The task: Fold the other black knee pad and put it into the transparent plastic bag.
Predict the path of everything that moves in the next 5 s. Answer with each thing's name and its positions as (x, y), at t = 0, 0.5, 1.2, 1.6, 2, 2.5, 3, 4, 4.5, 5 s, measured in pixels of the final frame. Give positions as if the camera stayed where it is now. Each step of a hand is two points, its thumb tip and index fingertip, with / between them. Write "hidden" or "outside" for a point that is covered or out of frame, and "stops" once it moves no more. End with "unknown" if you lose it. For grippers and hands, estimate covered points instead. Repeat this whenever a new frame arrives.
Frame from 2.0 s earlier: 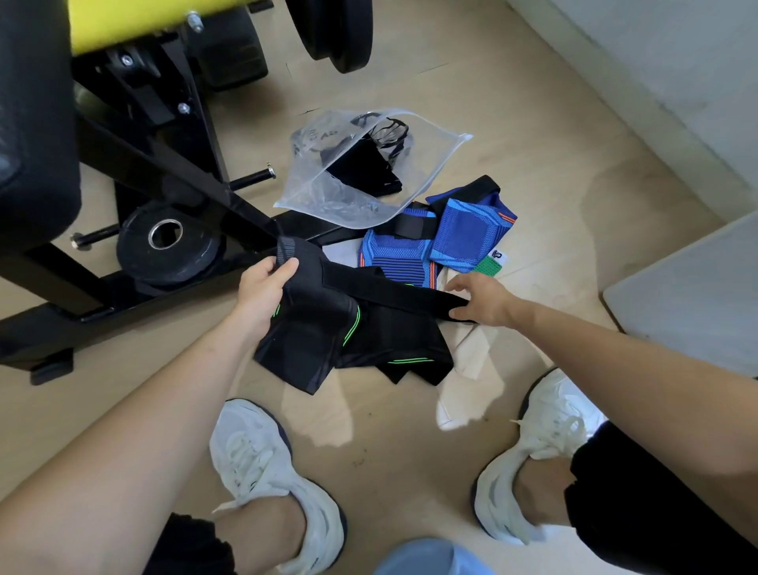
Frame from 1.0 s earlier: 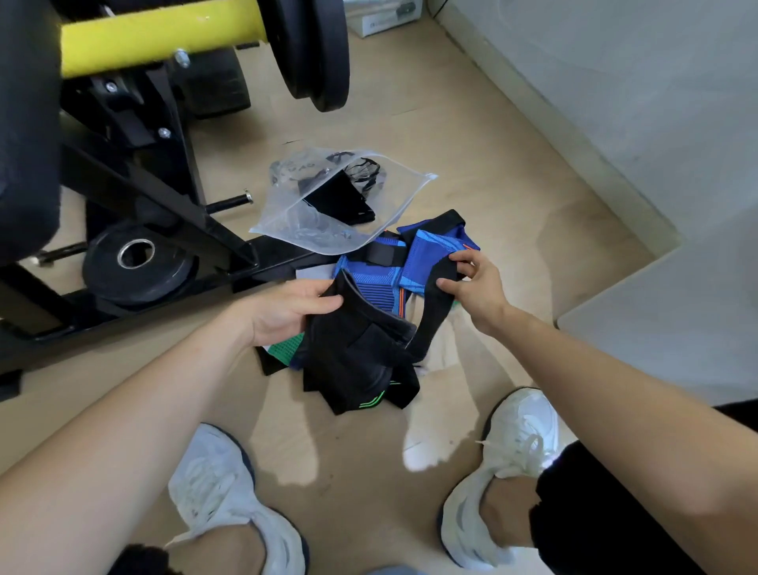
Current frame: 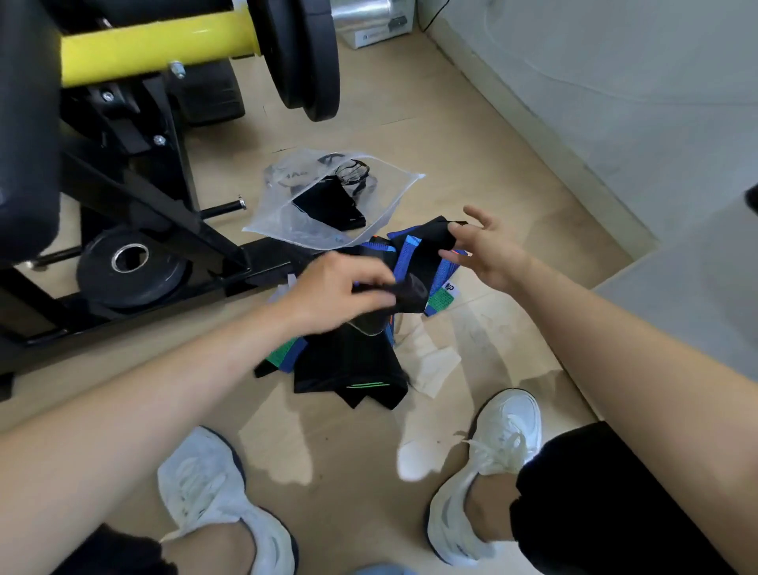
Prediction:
black knee pad with green stripes: (381, 303) (355, 381) (343, 339) (337, 358) (312, 341) (311, 342) (326, 343) (348, 347) (347, 350) (352, 358)
left hand: (390, 296)/(392, 289) (365, 354)/(376, 322) (335, 317)/(332, 290) (364, 323)/(376, 312) (378, 367)/(381, 349) (391, 371)/(380, 334) (348, 304)/(357, 299) (335, 295)/(339, 292) (325, 297)/(331, 284) (356, 307)/(352, 295)
right hand: (448, 230)/(459, 213) (438, 264)/(435, 257) (406, 276)/(391, 261) (405, 366)/(392, 357) (409, 378)/(389, 367) (392, 343)/(397, 311) (382, 307)/(374, 303) (381, 316)/(372, 310) (380, 314)/(365, 288) (357, 318)/(348, 279)

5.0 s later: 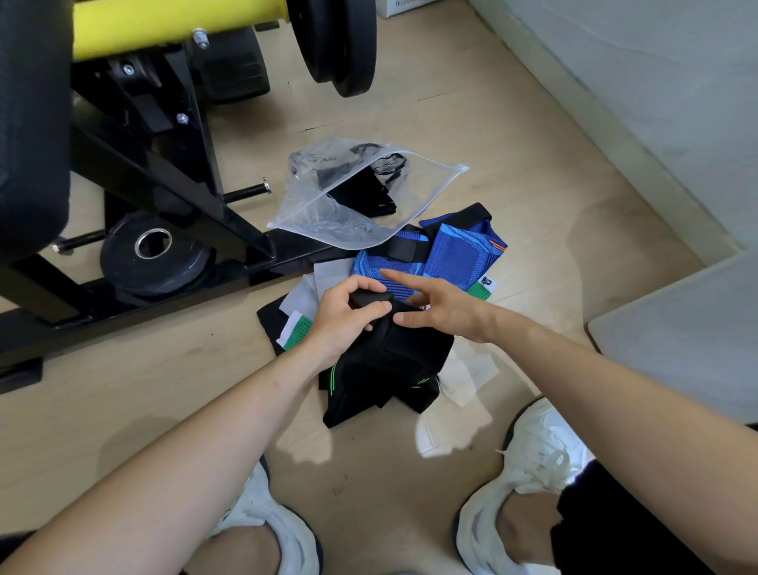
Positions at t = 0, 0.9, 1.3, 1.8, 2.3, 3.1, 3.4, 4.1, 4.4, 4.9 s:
black knee pad with green stripes: (385, 359) (395, 362) (400, 365) (409, 359) (416, 357) (407, 360) (410, 352) (424, 283) (455, 324) (465, 337)
black knee pad with green stripes: (420, 387) (420, 387) (420, 387) (420, 387) (420, 387) (420, 387) (420, 387) (420, 387) (420, 387) (364, 348)
left hand: (390, 304)/(386, 290) (385, 298)/(379, 283) (381, 297)/(385, 294) (350, 286)/(355, 297) (368, 292)/(376, 302) (403, 312)/(423, 304) (395, 312)/(385, 287) (375, 337)/(375, 326) (363, 336)/(358, 330) (352, 339)/(335, 309)
right hand: (392, 316)/(382, 272) (396, 304)/(393, 305) (397, 311)/(388, 310) (414, 304)/(412, 312) (434, 305)/(428, 291) (420, 303)/(413, 284) (439, 324)/(417, 297) (462, 256)/(455, 240) (503, 276)/(502, 268) (500, 301)/(495, 292)

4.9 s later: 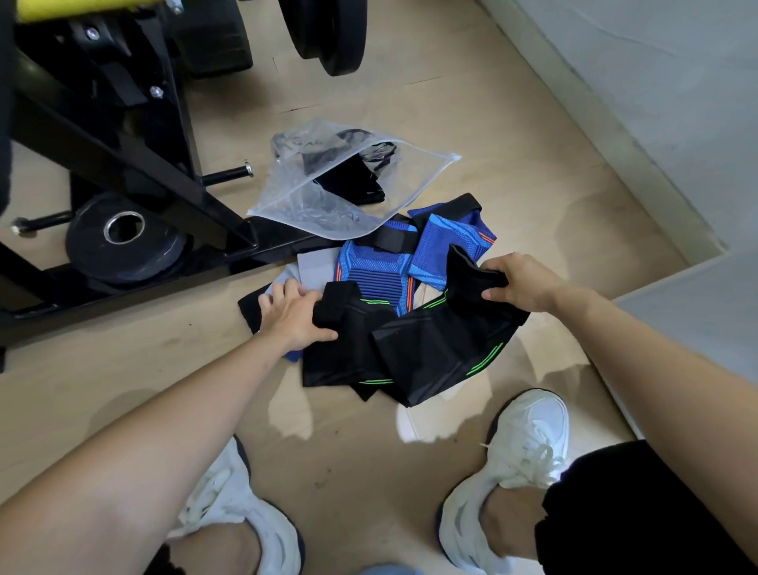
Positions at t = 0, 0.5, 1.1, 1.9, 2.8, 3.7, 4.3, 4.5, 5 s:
black knee pad with green stripes: (452, 332) (419, 327) (357, 380) stops
black knee pad with green stripes: (349, 341) (363, 366) hidden hidden hidden hidden hidden hidden (435, 419)
left hand: (337, 331)/(319, 300) (324, 316)/(329, 285) (299, 305)/(323, 258) (362, 282)/(373, 265) (383, 337)/(388, 306) (378, 319)/(380, 292) (368, 323)/(380, 290) (335, 328)/(354, 303) (336, 304)/(331, 282)
right hand: (488, 295)/(483, 285) (458, 296)/(445, 287) (365, 321)/(369, 312) (406, 293)/(391, 254) (464, 264)/(466, 252) (430, 288)/(451, 288) (433, 290)/(440, 291) (449, 291)/(456, 303) (420, 286)/(423, 288)

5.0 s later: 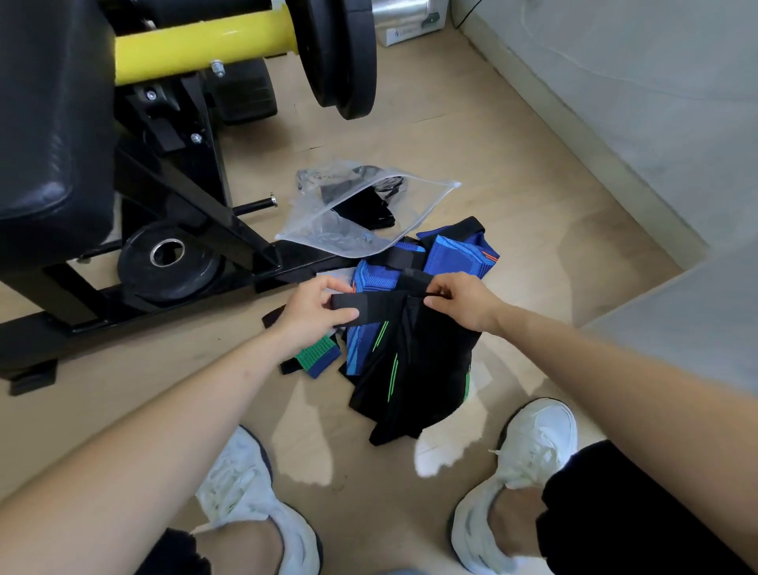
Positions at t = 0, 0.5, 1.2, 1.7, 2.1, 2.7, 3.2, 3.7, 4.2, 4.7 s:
black knee pad with green stripes: (426, 362) (420, 373) (420, 377) (418, 379) (420, 377) (418, 372) (415, 368) (409, 327) (414, 339) (412, 332)
left hand: (352, 314)/(348, 295) (366, 308)/(368, 297) (383, 330)/(374, 311) (368, 319)/(371, 322) (325, 304)/(327, 310) (298, 302)/(303, 305) (309, 292)/(312, 296) (345, 279)/(350, 282) (415, 303)/(425, 302) (414, 276)/(410, 271)
right hand: (427, 299)/(430, 300) (387, 316)/(388, 309) (380, 318)/(388, 308) (381, 321)/(385, 311) (399, 321)/(402, 314) (418, 319)/(423, 317) (417, 330)/(425, 319) (440, 278)/(441, 269) (424, 293)/(420, 296) (448, 315)/(447, 316)

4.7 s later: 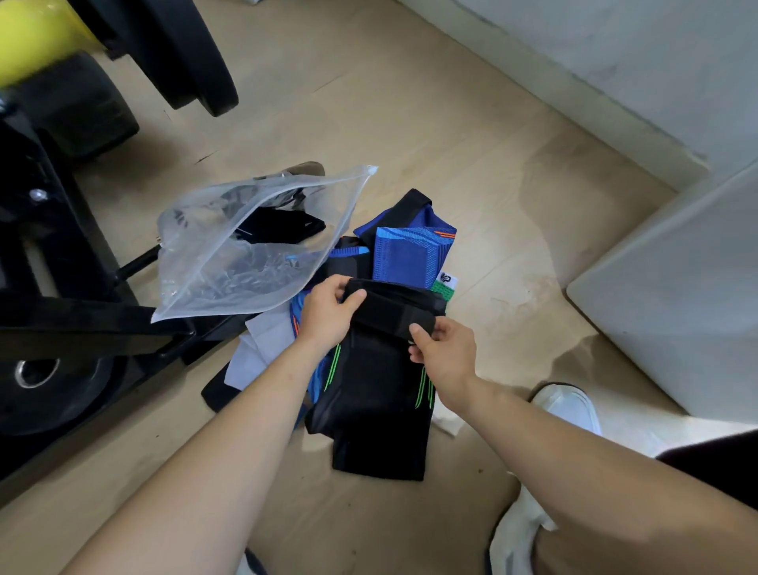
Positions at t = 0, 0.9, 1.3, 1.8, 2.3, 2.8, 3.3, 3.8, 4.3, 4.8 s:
black knee pad with green stripes: (381, 451) (381, 451) (385, 399) (390, 389) (391, 395) (399, 392) (401, 393) (377, 379) (374, 359) (390, 367)
black knee pad with green stripes: (379, 362) (385, 371) (388, 375) (390, 373) (392, 380) (400, 379) (400, 380) (373, 371) (371, 352) (385, 357)
left hand: (361, 291)/(357, 285) (371, 312)/(370, 308) (360, 312)/(354, 303) (354, 378)/(359, 370) (369, 391)/(364, 359) (363, 398)/(354, 373) (371, 425)/(344, 428) (331, 401)/(307, 420) (311, 353)/(308, 353) (342, 311)/(361, 318)
right hand: (415, 328)/(414, 329) (426, 328)/(442, 331) (430, 307)/(444, 309) (421, 311)/(427, 318) (419, 368)/(429, 380) (422, 409)/(428, 411) (432, 387)/(454, 360) (406, 329)/(426, 302) (397, 325)/(406, 294) (371, 346)/(373, 328)

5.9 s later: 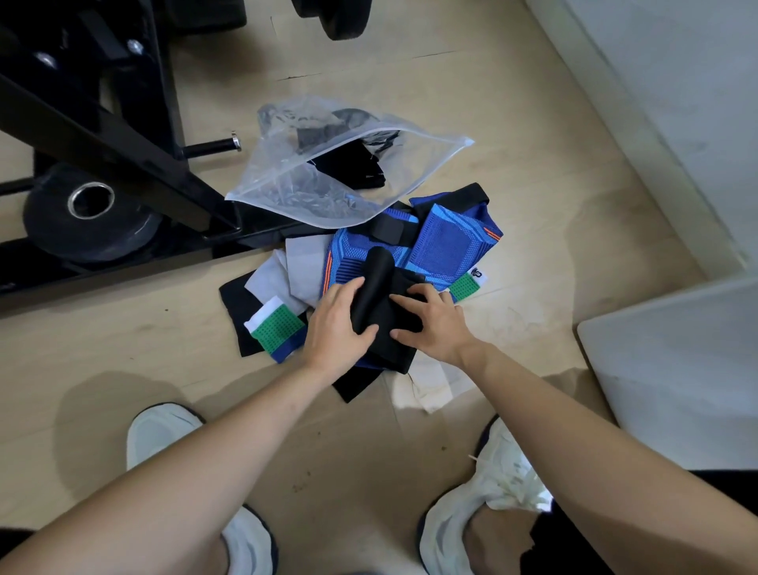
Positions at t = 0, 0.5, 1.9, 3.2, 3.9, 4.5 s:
black knee pad with green stripes: (388, 318) (406, 316) (413, 263) (355, 185) (385, 215) (359, 215)
black knee pad with green stripes: (385, 311) (406, 310) (414, 255) (352, 182) (384, 209) (359, 209)
transparent plastic zip bag: (339, 162) (339, 162) (339, 162) (337, 158) (357, 175) (356, 190)
left hand: (375, 323)/(361, 279) (406, 353)/(412, 326) (413, 275)/(393, 243) (303, 206)/(295, 91) (322, 184)/(298, 109) (305, 141)/(322, 104)
right hand: (392, 330)/(393, 294) (419, 316)/(427, 285) (415, 278)/(441, 212) (346, 168)/(384, 147) (372, 213)/(411, 176) (350, 213)/(377, 181)

